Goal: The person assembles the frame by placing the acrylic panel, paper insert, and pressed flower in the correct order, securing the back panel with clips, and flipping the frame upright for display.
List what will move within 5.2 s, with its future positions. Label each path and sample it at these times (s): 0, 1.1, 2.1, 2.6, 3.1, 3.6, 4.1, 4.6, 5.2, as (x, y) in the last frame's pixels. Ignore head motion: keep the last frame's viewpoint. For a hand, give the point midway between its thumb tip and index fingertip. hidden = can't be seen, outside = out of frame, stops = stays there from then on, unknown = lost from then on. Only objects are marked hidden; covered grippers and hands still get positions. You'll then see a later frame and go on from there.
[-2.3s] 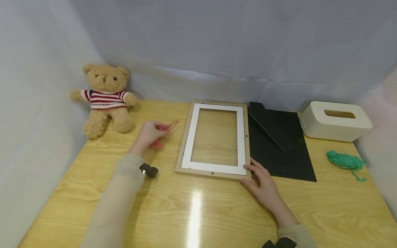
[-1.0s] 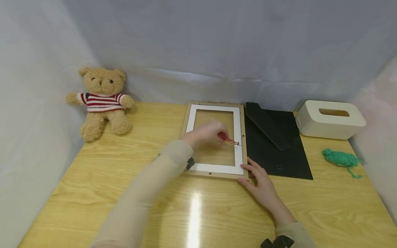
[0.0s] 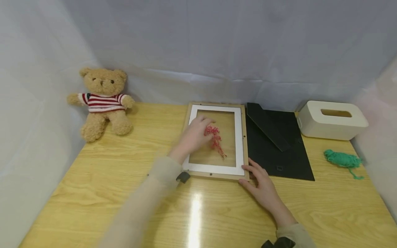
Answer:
left hand: (209, 129) (214, 143) (213, 138) (202, 133) (182, 152) (178, 155) (180, 159) stops

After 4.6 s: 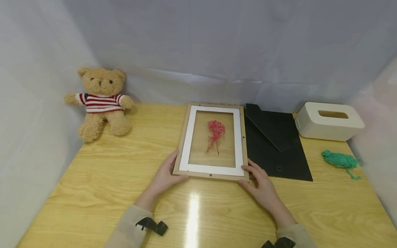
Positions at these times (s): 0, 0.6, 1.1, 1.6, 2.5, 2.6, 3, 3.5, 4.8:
black back panel with stand: (275, 141) (275, 141) (275, 141) (275, 141) (274, 139) (274, 138) (275, 135) (252, 140) (227, 126)
right hand: (234, 172) (234, 171) (260, 161) (294, 159) (300, 149) (301, 146) (302, 146) (283, 145) (271, 142)

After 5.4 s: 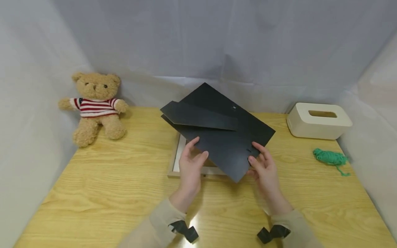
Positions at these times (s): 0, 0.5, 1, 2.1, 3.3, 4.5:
black back panel with stand: (218, 128) (229, 133) (220, 161) (211, 139) (219, 136) (208, 139)
left hand: (198, 143) (146, 133) (167, 138) (168, 144) (176, 151) (169, 154)
right hand: (246, 148) (264, 142) (261, 146) (256, 139) (238, 144) (226, 141)

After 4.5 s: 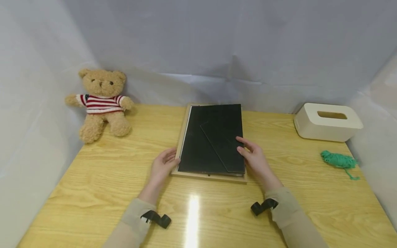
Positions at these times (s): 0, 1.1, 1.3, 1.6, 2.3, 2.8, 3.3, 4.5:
left hand: (174, 153) (174, 154) (174, 154) (175, 154) (175, 154) (178, 154) (183, 149) (176, 158)

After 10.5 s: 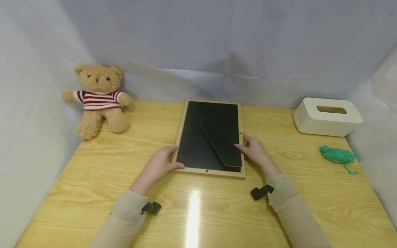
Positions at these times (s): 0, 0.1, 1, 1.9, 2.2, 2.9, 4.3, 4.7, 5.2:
left hand: (176, 154) (177, 154) (175, 163) (175, 165) (176, 156) (180, 125) stops
right hand: (233, 137) (233, 137) (232, 146) stops

